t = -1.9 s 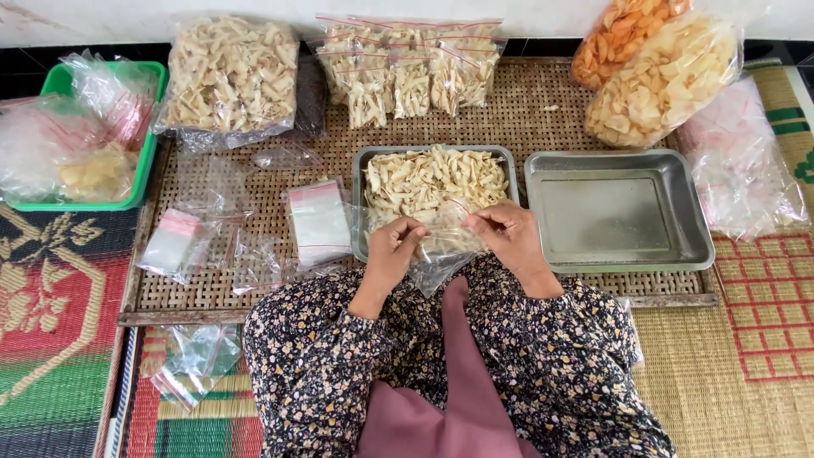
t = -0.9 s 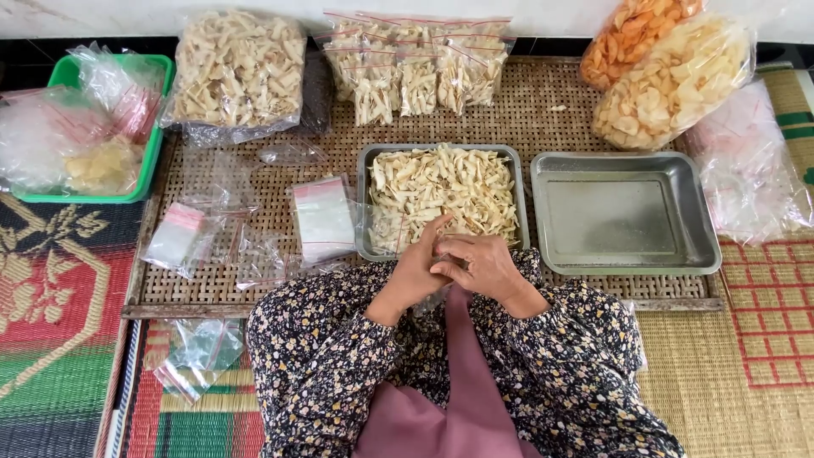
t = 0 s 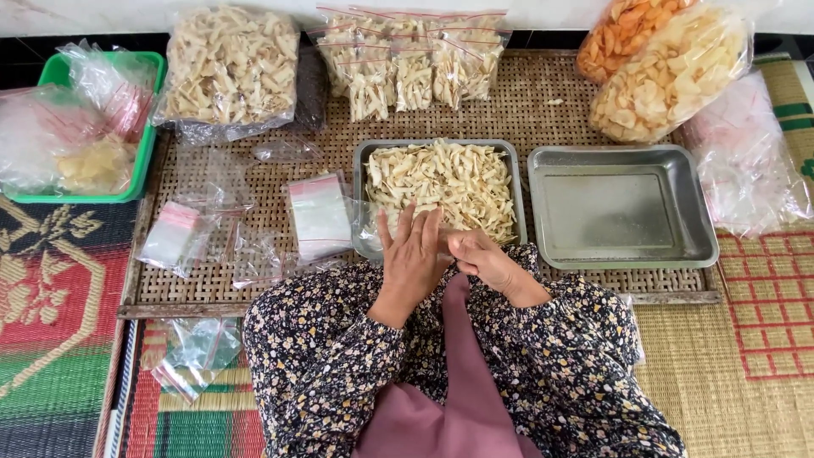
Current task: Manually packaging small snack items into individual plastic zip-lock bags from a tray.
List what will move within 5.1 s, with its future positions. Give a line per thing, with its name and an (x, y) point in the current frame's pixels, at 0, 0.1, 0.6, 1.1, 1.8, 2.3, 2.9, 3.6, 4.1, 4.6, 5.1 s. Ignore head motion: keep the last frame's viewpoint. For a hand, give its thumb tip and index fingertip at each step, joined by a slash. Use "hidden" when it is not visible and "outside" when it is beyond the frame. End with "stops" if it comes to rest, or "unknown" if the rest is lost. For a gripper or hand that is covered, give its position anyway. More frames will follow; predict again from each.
small clear zip-lock bag with red seal: (439, 239) (445, 242) (423, 228) (379, 215) (341, 209) (361, 211) (408, 207) (432, 217) (431, 216) (424, 212) (422, 212)
left hand: (449, 259)/(437, 210) (449, 251)/(444, 216) (412, 241)/(417, 197) (391, 238)/(358, 187) (366, 219)/(313, 181) (382, 224)/(338, 184) (416, 224)/(399, 181) (433, 238)/(424, 188) (432, 234)/(421, 185) (432, 227)/(412, 183) (426, 228)/(407, 184)
right hand: (447, 239)/(441, 257) (448, 246)/(436, 259) (470, 205)/(453, 225) (436, 289)/(444, 290) (405, 267)/(392, 254) (411, 253)/(377, 252) (481, 209)/(479, 205) (448, 207)/(441, 207) (440, 207)/(428, 202) (480, 198)/(486, 185) (470, 211)/(466, 209)

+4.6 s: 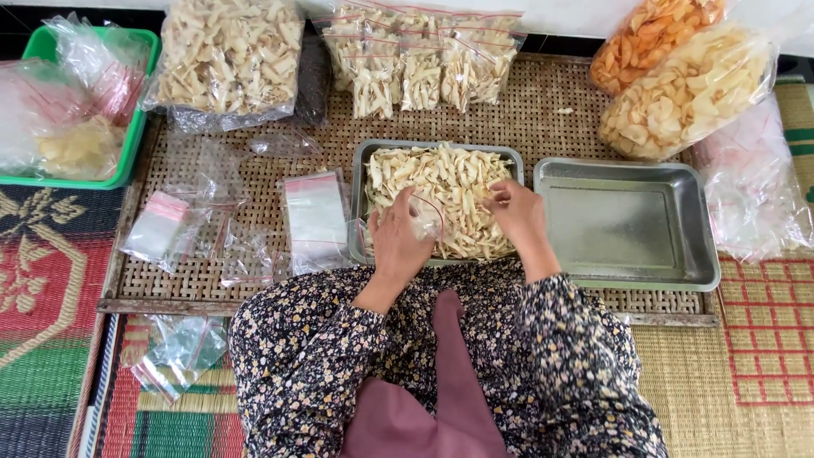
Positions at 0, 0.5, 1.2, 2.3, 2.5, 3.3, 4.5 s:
small clear zip-lock bag with red seal: (424, 218) (422, 218) (424, 217) (434, 207) (439, 183) (432, 181) (437, 188)
left hand: (430, 234)/(413, 187) (424, 235)/(408, 188) (430, 235)/(411, 188) (454, 247)/(408, 172) (415, 199)/(376, 182) (388, 199)/(395, 201) (390, 203)/(399, 192)
right hand: (482, 205)/(489, 192) (470, 216)/(465, 213) (470, 190)/(471, 188) (452, 206)/(449, 213) (470, 189)/(470, 194) (447, 244)/(454, 216) (473, 191)/(473, 186)

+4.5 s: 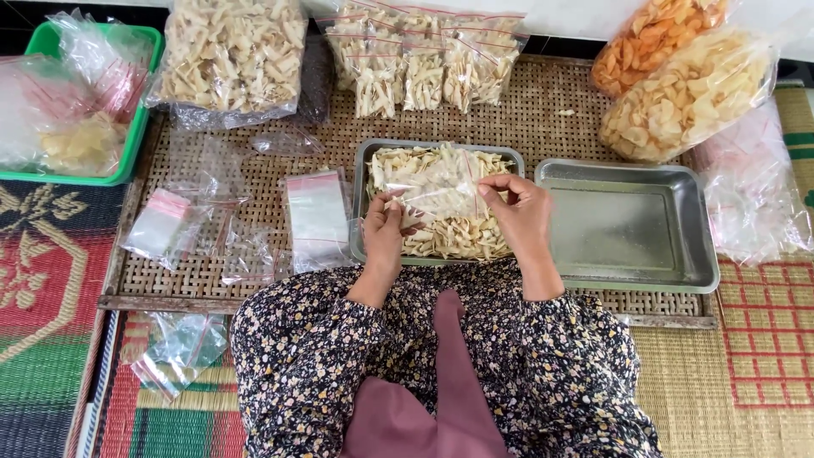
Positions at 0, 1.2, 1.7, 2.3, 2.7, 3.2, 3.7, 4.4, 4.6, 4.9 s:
small clear zip-lock bag with red seal: (440, 188) (421, 177) (422, 178) (431, 181) (431, 183) (420, 172) (422, 175) (432, 183) stops
left hand: (393, 203)/(401, 192) (376, 202)/(384, 203) (377, 202)/(383, 203) (382, 200)/(394, 200) (392, 201)/(406, 200) (377, 198)/(384, 200) (377, 196)/(384, 201) (385, 197)/(395, 196) (388, 199)/(398, 198) (393, 199)/(401, 198)
right hand: (475, 191)/(476, 187) (465, 231)/(464, 217) (483, 195)/(481, 191) (487, 173)/(490, 169) (461, 191)/(459, 188) (469, 215)/(472, 206) (486, 185)/(488, 183) (488, 174)/(494, 172) (481, 177)/(475, 179) (460, 189)/(465, 191)

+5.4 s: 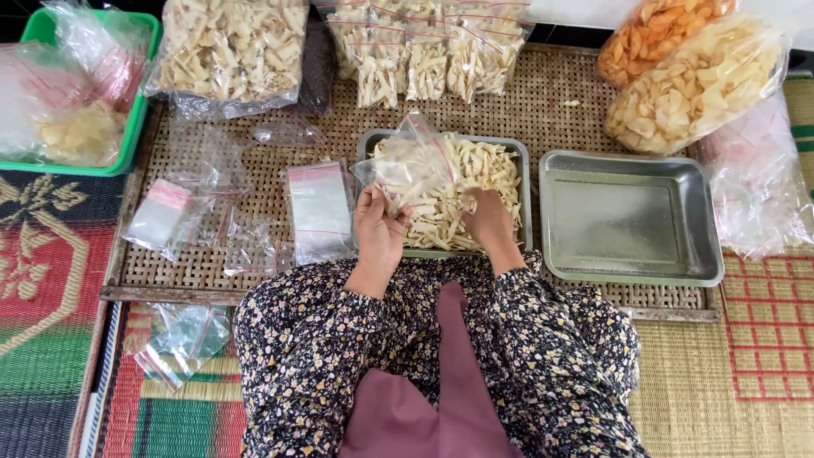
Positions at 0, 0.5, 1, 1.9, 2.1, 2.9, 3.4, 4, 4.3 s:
small clear zip-lock bag with red seal: (410, 163) (417, 168) (429, 173) (445, 177) (441, 177) (418, 164) (429, 172) (437, 179) (441, 182)
left hand: (373, 188)/(381, 190) (375, 186)/(387, 188) (385, 188)/(394, 185) (401, 194)/(409, 191) (400, 190)/(409, 188) (382, 187)/(393, 186) (382, 190)/(391, 191) (389, 191)/(398, 189) (409, 190)/(414, 187)
right hand: (461, 217)/(464, 197) (474, 199)/(475, 199) (504, 162)/(507, 161) (494, 172)/(492, 171) (476, 169)/(477, 184) (471, 210)/(467, 205) (479, 189)/(489, 186) (473, 179)/(482, 171) (461, 185)/(463, 172)

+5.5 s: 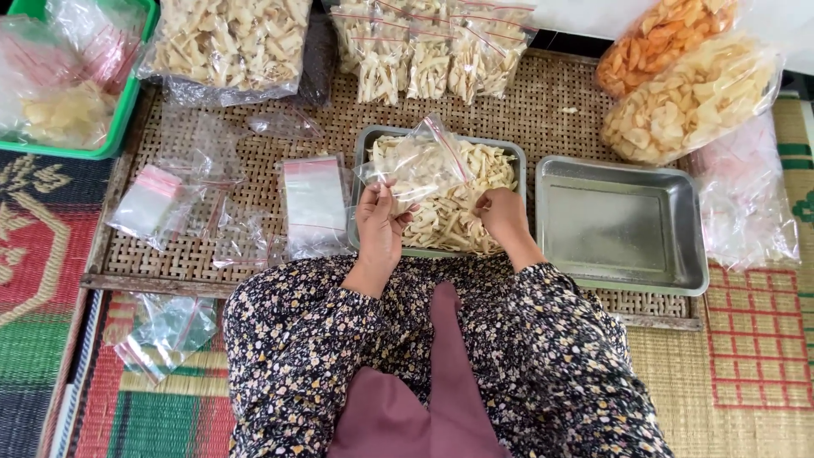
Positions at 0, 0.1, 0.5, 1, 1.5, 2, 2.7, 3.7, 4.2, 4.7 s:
small clear zip-lock bag with red seal: (417, 165) (418, 164) (432, 166) (442, 167) (444, 168) (436, 165) (439, 165) (456, 180) (441, 166) (440, 167)
left hand: (382, 186)/(391, 184) (384, 184)/(394, 180) (394, 182)/(401, 181) (407, 181)/(412, 182) (406, 184)/(413, 185) (399, 179)/(409, 177) (400, 180)/(407, 176) (428, 189)/(432, 183) (407, 183)/(412, 175) (408, 183)/(412, 176)
right hand: (473, 213)/(476, 210) (480, 214)/(482, 212) (493, 197)/(491, 195) (511, 156)/(515, 152) (477, 180)/(479, 173) (461, 233)/(479, 225) (515, 159)/(521, 154) (481, 183)/(481, 161) (480, 221)/(494, 204) (480, 212)/(476, 214)

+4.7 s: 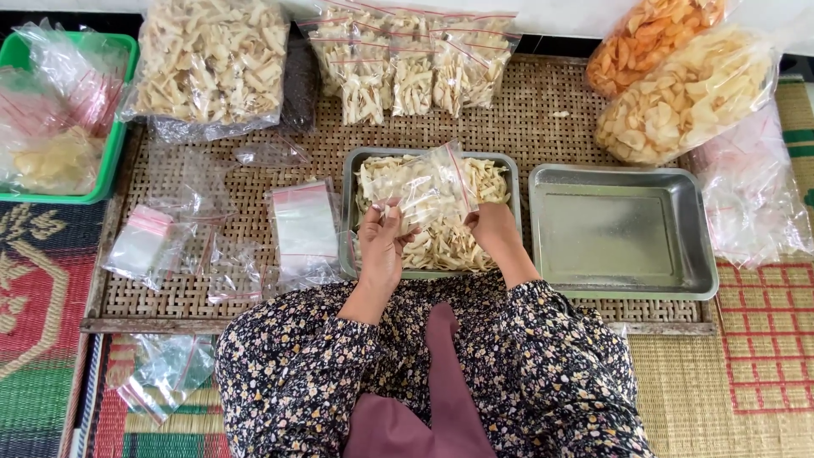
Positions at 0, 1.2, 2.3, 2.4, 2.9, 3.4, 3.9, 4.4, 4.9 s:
small clear zip-lock bag with red seal: (425, 188) (437, 194) (443, 209) (439, 209) (432, 210) (434, 213) (440, 205) stops
left hand: (393, 207)/(398, 199) (408, 210)/(413, 202) (431, 224)/(428, 216) (438, 222)/(431, 207) (425, 217)/(422, 210) (439, 226)/(429, 205) (428, 220)/(421, 210) (418, 212)/(421, 204) (418, 217)/(421, 203)
right hand: (473, 225)/(470, 227) (481, 192)/(479, 187) (465, 194)/(456, 206) (468, 194)/(457, 205) (451, 206)/(455, 197) (448, 221)/(448, 208) (456, 205)/(457, 200) (458, 206)/(457, 196) (460, 200)/(459, 205)

